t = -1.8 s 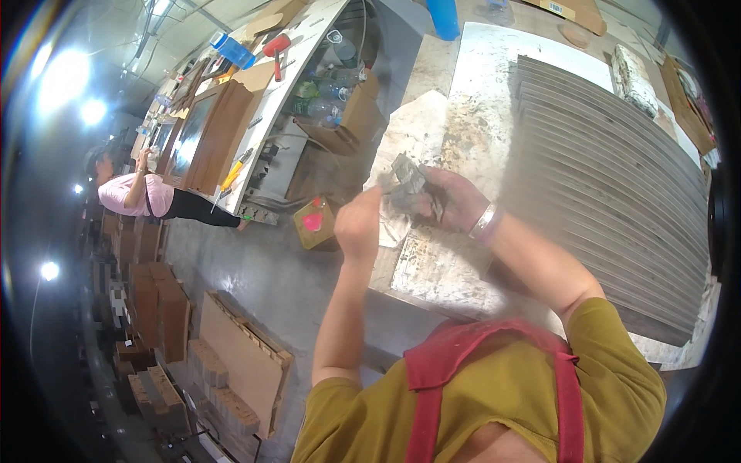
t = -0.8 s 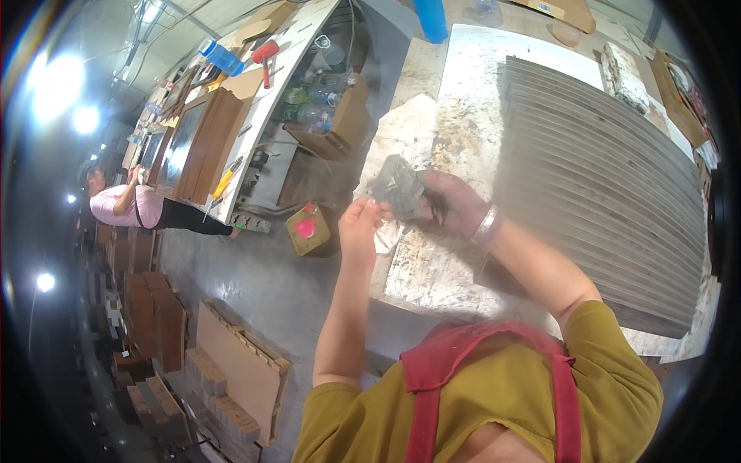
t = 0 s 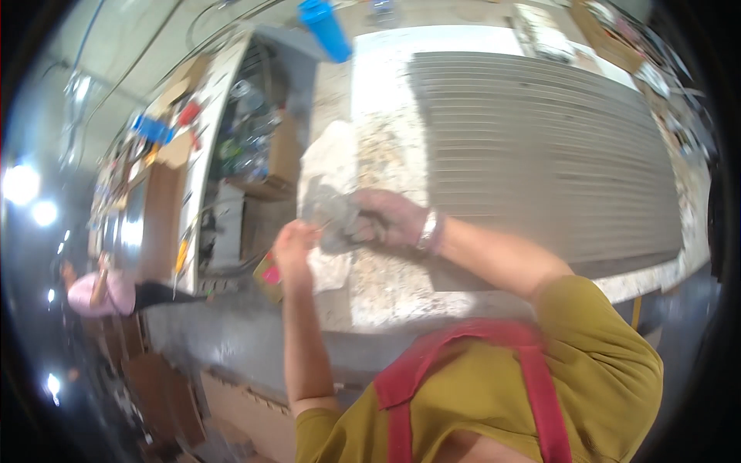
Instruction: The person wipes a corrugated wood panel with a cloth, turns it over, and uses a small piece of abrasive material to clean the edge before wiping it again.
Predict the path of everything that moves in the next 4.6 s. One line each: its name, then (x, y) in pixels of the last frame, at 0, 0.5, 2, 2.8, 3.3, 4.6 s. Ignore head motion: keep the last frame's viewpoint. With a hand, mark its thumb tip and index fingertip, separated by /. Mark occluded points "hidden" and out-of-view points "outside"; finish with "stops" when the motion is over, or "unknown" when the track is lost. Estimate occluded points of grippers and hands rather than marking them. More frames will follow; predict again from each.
gray wiping cloth: (331, 212) (526, 171) (608, 194) (594, 223) (630, 228) (647, 240)
small flat gray strip: (327, 212) (323, 193) (361, 193) stops
left hand: (304, 223)/(307, 222) (313, 195)/(309, 194) (549, 282)/(545, 284) (544, 277)/(538, 284) (559, 282)/(555, 285) (556, 280)/(551, 283)
right hand: (355, 195)/(349, 205) (549, 175)/(524, 176) (622, 203)/(623, 184) (610, 218)/(611, 196) (650, 230)/(653, 214) (661, 245)/(661, 232)

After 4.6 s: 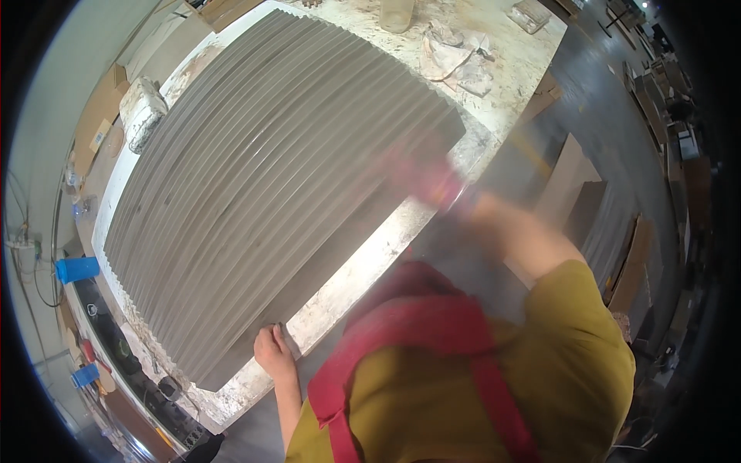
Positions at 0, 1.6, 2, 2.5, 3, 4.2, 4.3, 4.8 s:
gray wiping cloth: (382, 162) (208, 207) (300, 96) (356, 29) (364, 16) (265, 39) (179, 164) (287, 31)
left hand: (277, 327)/(276, 331) (143, 294)/(132, 288) (144, 289)/(135, 284) (145, 285)/(136, 280) (146, 288)/(136, 282) stops
right hand: (414, 142)/(402, 127) (237, 200)/(226, 180) (323, 85)/(309, 70) (347, 46)/(333, 40) (350, 29)/(352, 25) (263, 63)/(251, 58) (204, 139)/(198, 130) (301, 25)/(301, 20)

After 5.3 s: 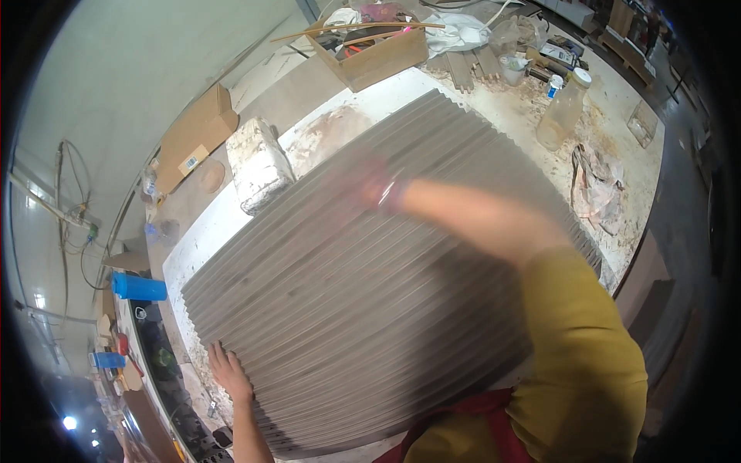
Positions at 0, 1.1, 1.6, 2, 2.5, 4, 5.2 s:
gray wiping cloth: (338, 185) (268, 227) (358, 170) (259, 238) (315, 173) (187, 300) (277, 241)
left hand: (230, 355)/(217, 342) (234, 356)/(220, 345) (231, 355)/(218, 343) (233, 353)/(218, 342) (244, 348)/(218, 339) (223, 322)/(209, 317) (281, 449)/(256, 437)
right hand: (346, 180)/(346, 175) (288, 218)/(287, 212) (360, 156)/(361, 150) (275, 235)/(259, 225) (310, 187)/(311, 179) (191, 302)/(187, 295) (299, 234)/(297, 222)

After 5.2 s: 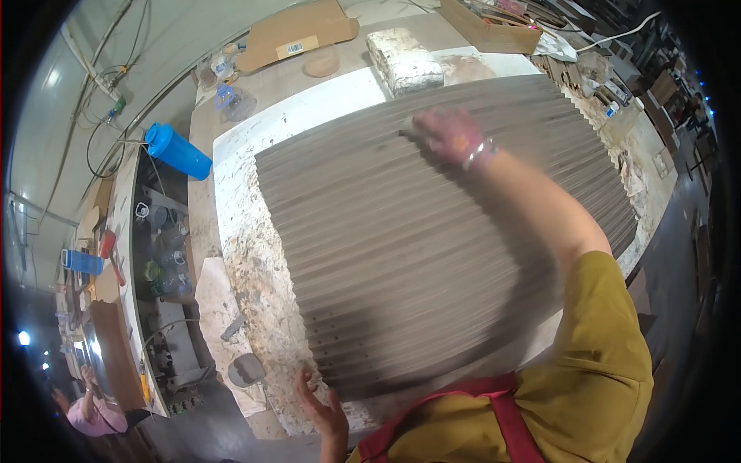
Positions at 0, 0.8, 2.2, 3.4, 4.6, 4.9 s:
gray wiping cloth: (413, 127) (266, 185) (430, 145) (523, 139) (459, 149) (552, 119)
left hand: (333, 388)/(304, 369) (367, 390)/(327, 373) (357, 388)/(322, 371) (350, 388)/(319, 367) (332, 389)/(302, 377) (340, 390)/(312, 373)
right hand: (444, 126)/(445, 115) (297, 178)/(293, 168) (456, 153)/(448, 138) (498, 151)/(496, 148) (474, 154)/(463, 142) (549, 125)/(547, 110)

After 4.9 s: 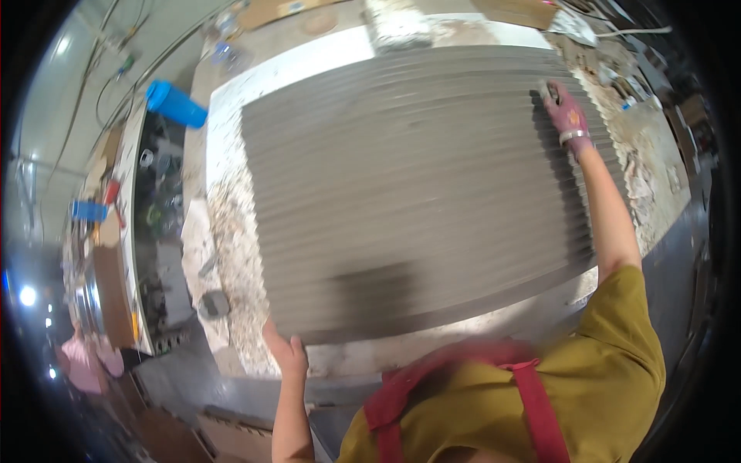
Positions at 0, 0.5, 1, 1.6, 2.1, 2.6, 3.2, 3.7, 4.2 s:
gray wiping cloth: (548, 93) (249, 209) (244, 215) (325, 162) (537, 161) (245, 232) (260, 232) (293, 226) (292, 258)
left hand: (296, 335)/(273, 316) (303, 330)/(279, 313) (318, 331)/(287, 309) (315, 332)/(289, 311) (305, 331)/(282, 311) (306, 325)/(280, 308) (311, 325)/(283, 307) (300, 320)/(275, 304) (299, 327)/(276, 308)
right hand: (543, 99)/(544, 83) (260, 207)/(271, 198) (253, 224)/(259, 217) (321, 173)/(325, 167) (514, 163)/(515, 148) (256, 239)/(257, 229) (280, 238)/(275, 225) (299, 234)/(301, 222) (309, 257)/(310, 237)

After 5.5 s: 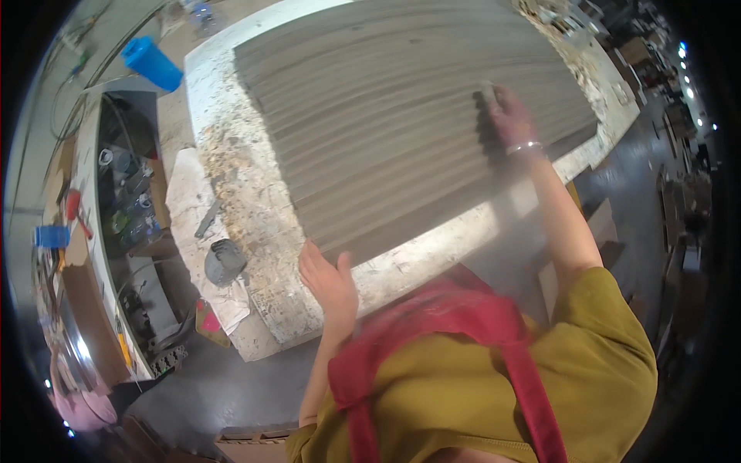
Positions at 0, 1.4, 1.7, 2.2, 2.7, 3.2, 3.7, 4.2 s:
gray wiping cloth: (490, 96) (357, 197) (261, 251) (266, 238) (327, 243) (501, 150) (533, 126) (451, 164)
left hand: (345, 257)/(308, 242) (333, 259)/(304, 242) (333, 263)/(313, 246) (339, 261)/(312, 241) (341, 259)/(306, 240) (336, 261)/(300, 244) (329, 263)/(296, 246) (324, 266)/(294, 248)
right hand: (468, 108)/(474, 87) (384, 196)/(383, 180) (299, 242)/(294, 227) (292, 256)/(261, 231) (351, 254)/(332, 236) (490, 163)/(486, 146) (521, 142)/(520, 122) (465, 179)/(456, 158)

